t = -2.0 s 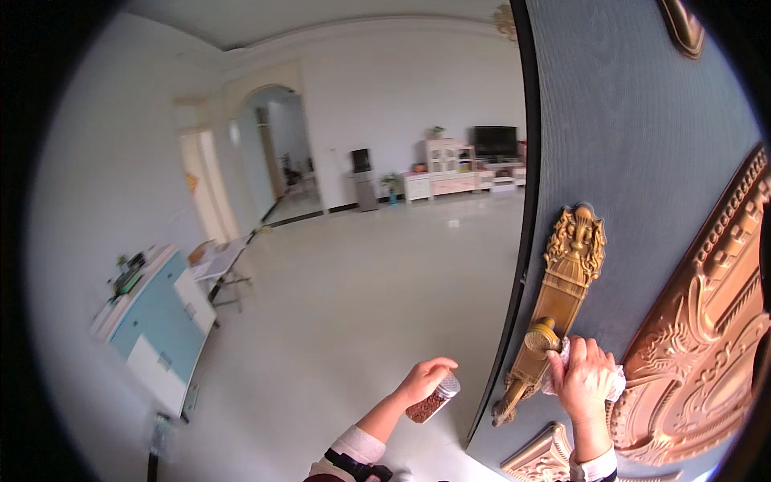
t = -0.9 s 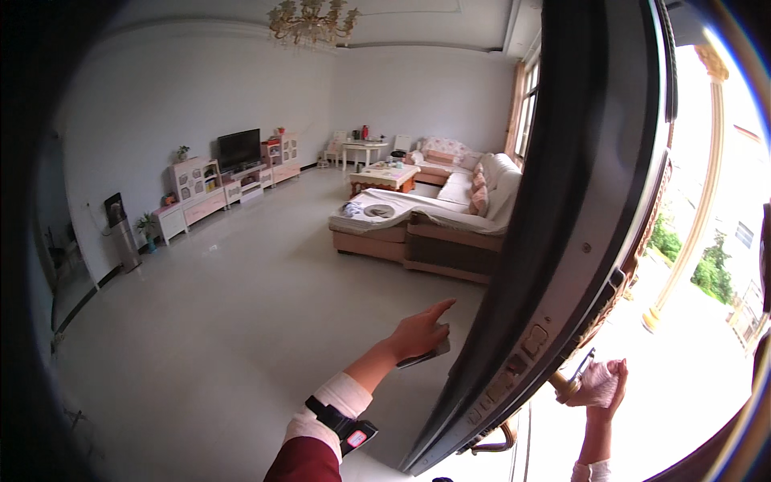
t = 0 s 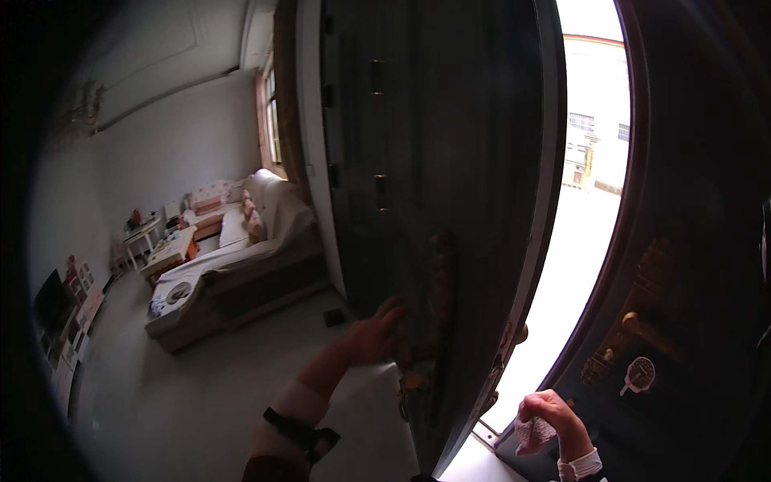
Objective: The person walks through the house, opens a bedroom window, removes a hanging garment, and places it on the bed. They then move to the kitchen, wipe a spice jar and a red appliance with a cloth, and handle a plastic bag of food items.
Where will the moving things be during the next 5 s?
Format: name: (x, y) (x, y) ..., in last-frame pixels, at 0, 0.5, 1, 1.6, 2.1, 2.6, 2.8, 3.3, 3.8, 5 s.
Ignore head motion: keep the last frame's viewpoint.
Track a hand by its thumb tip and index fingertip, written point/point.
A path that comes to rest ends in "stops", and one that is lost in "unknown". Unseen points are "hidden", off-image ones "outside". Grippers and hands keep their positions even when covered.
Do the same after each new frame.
dark grey door with brass handle: (458, 229) (510, 253) (516, 239) (506, 224) (494, 222) (494, 222) hidden hidden hidden hidden
clear spice jar with silver lid: hidden hidden hidden hidden (463, 365) (303, 445) outside hidden hidden hidden
small pink cloth: (534, 434) (527, 417) (534, 419) (532, 392) (501, 371) (302, 443) outside hidden hidden hidden
left hand: (399, 335)/(406, 309) (472, 329)/(469, 300) (512, 317)/(504, 288) (527, 307)/(520, 279) (479, 333)/(479, 336) (287, 419)/(304, 415) (221, 470)/(229, 463) unknown
right hand: (527, 399)/(520, 415) (520, 393)/(510, 406) (527, 397)/(519, 403) (516, 370)/(506, 375) (487, 358)/(476, 362) (306, 460)/(287, 440) outside/(207, 480) unknown

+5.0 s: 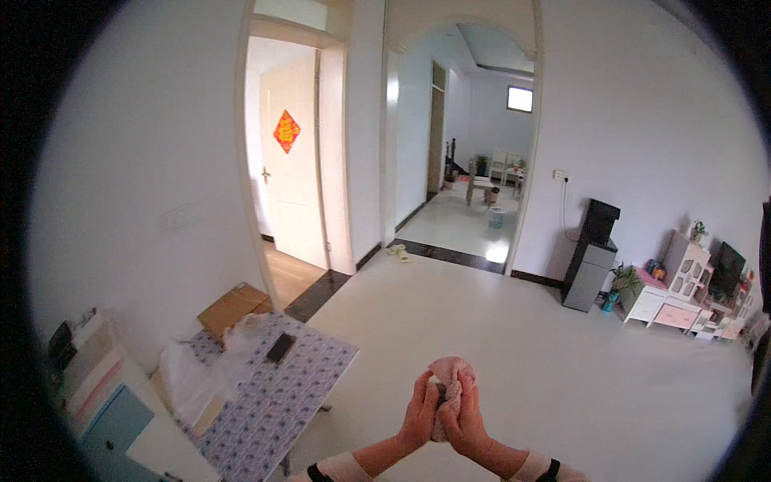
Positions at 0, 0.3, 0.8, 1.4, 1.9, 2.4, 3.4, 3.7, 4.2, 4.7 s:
clear spice jar with silver lid: (440, 398) (457, 310) (416, 243) (375, 212) (329, 203) (289, 196) (224, 198) (211, 192) (189, 198) (165, 206)
small pink cloth: (452, 380) (466, 301) (423, 223) (376, 200) (330, 193) (288, 187) (221, 193) (206, 191) (182, 205) (169, 208)
left hand: (434, 396)/(432, 380) (456, 305)/(454, 291) (417, 230)/(420, 231) (380, 204)/(380, 201) (327, 197)/(330, 199) (286, 191)/(289, 194) (223, 194)/(218, 197) (209, 189)/(205, 189) (192, 196)/(187, 192) (168, 205)/(162, 202)
right hand: (447, 413)/(462, 380) (461, 315)/(473, 294) (426, 223)/(418, 222) (376, 200)/(374, 200) (333, 194)/(325, 194) (289, 186)/(283, 189) (224, 192)/(221, 194) (212, 188)/(206, 194) (185, 201)/(181, 206) (166, 206)/(163, 212)

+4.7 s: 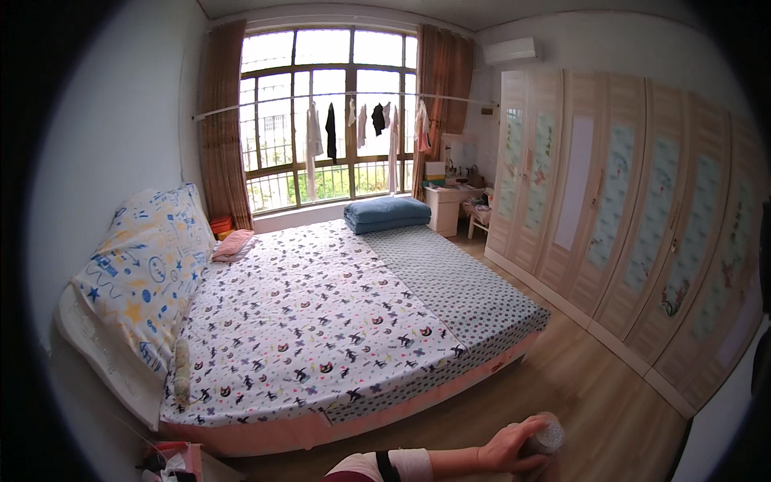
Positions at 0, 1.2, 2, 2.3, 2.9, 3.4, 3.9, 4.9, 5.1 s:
clear spice jar with silver lid: (541, 443) (579, 266) (588, 248) (588, 241) (556, 215) (528, 201) (498, 193) (455, 183) (447, 181)
small pink cloth: (536, 464) (584, 262) (591, 247) (591, 243) (560, 216) (530, 204) (501, 193) (455, 181) (447, 179)
left hand: (541, 458)/(547, 422) (578, 261)/(578, 253) (588, 242)/(587, 239) (588, 237)/(585, 230) (557, 213)/(553, 209) (529, 199)/(525, 195) (497, 192)/(493, 189) (443, 179)/(438, 177) (407, 173)/(400, 173)
right hand: (549, 440)/(526, 432) (583, 267)/(579, 268) (591, 248)/(585, 252) (592, 241)/(585, 244) (559, 216)/(553, 218) (530, 199)/(524, 202) (500, 193)/(495, 193) (457, 182)/(451, 182) (449, 181)/(443, 181)

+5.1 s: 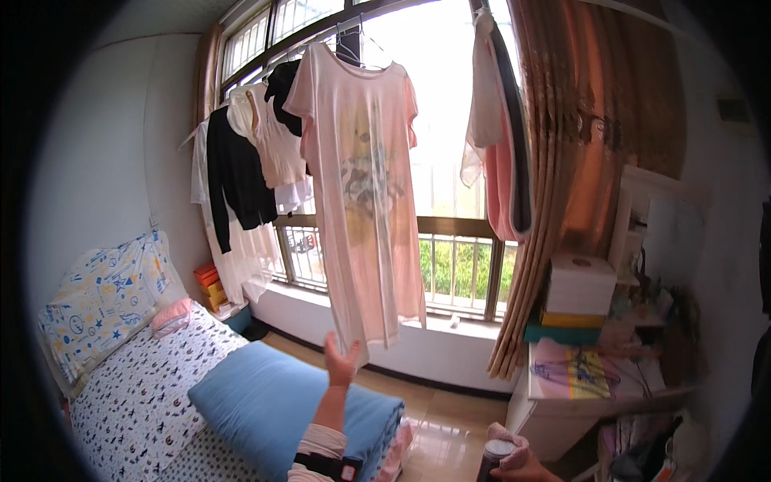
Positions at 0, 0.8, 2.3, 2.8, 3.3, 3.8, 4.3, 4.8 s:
clear spice jar with silver lid: (495, 460) (482, 342) (475, 310) (475, 314) (473, 332) (470, 334) (471, 339) (464, 332)
small pink cloth: (512, 446) (486, 330) (482, 292) (480, 296) (481, 314) (477, 315) (479, 321) (470, 325)
long pink printed nightshirt: (361, 199) (380, 158) (387, 174) (370, 187) (348, 200) (339, 199) (343, 196) (356, 179)
left hand: (360, 343)/(335, 333) (438, 275)/(439, 278) (446, 294)/(450, 293) (421, 354)/(418, 358) (350, 347)/(355, 351) (350, 365)/(346, 367) (357, 364)/(357, 374) (401, 383)/(399, 388)
right hand: (493, 475)/(493, 439) (482, 359)/(481, 329) (485, 317)/(468, 299) (483, 321)/(465, 300) (479, 337)/(463, 318) (476, 340)/(459, 319) (478, 344)/(462, 329) (471, 346)/(460, 327)

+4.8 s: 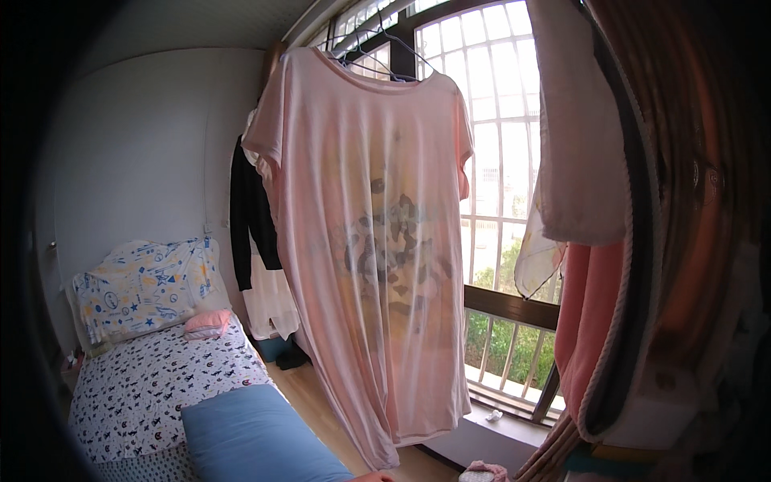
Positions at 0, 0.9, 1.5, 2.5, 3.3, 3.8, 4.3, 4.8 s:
clear spice jar with silver lid: (477, 477) outside outside outside (251, 479) (256, 480) outside outside
small pink cloth: (488, 470) outside (341, 481) outside (261, 476) (262, 472) (259, 472) (260, 479)
long pink printed nightshirt: (373, 247) (373, 247) (373, 247) (427, 234) (403, 304) (370, 292) stops
left hand: outside outside/(413, 478) outside/(342, 475) outside/(297, 476) (264, 475)/(249, 471) outside/(247, 471) outside/(254, 476) outside
right hand: outside/(477, 465) outside/(401, 477) (352, 479)/(355, 452) (447, 385)/(458, 380) (453, 474)/(460, 448) outside/(428, 473) (428, 463)/(433, 459) (444, 435)/(448, 433)

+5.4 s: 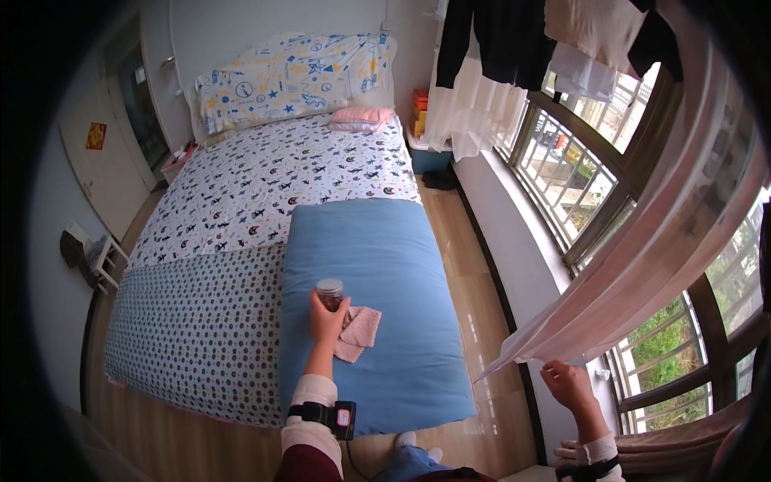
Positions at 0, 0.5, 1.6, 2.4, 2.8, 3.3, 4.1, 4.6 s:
long pink printed nightshirt: (669, 241) (659, 258) (670, 329) hidden hidden hidden hidden hidden
left hand: (347, 299)/(318, 287) (349, 316)/(342, 284) (524, 291)/(522, 284) (535, 229)/(535, 224) (548, 182)/(549, 178) (561, 142)/(561, 135) (565, 115)/(561, 103) (561, 113)/(558, 102)
right hand: (546, 373)/(548, 370) (510, 360)/(511, 348) (694, 269)/(705, 273) (661, 237)/(666, 236) (618, 215)/(618, 212) (597, 195)/(597, 187) (615, 162)/(625, 157) (625, 162)/(637, 155)

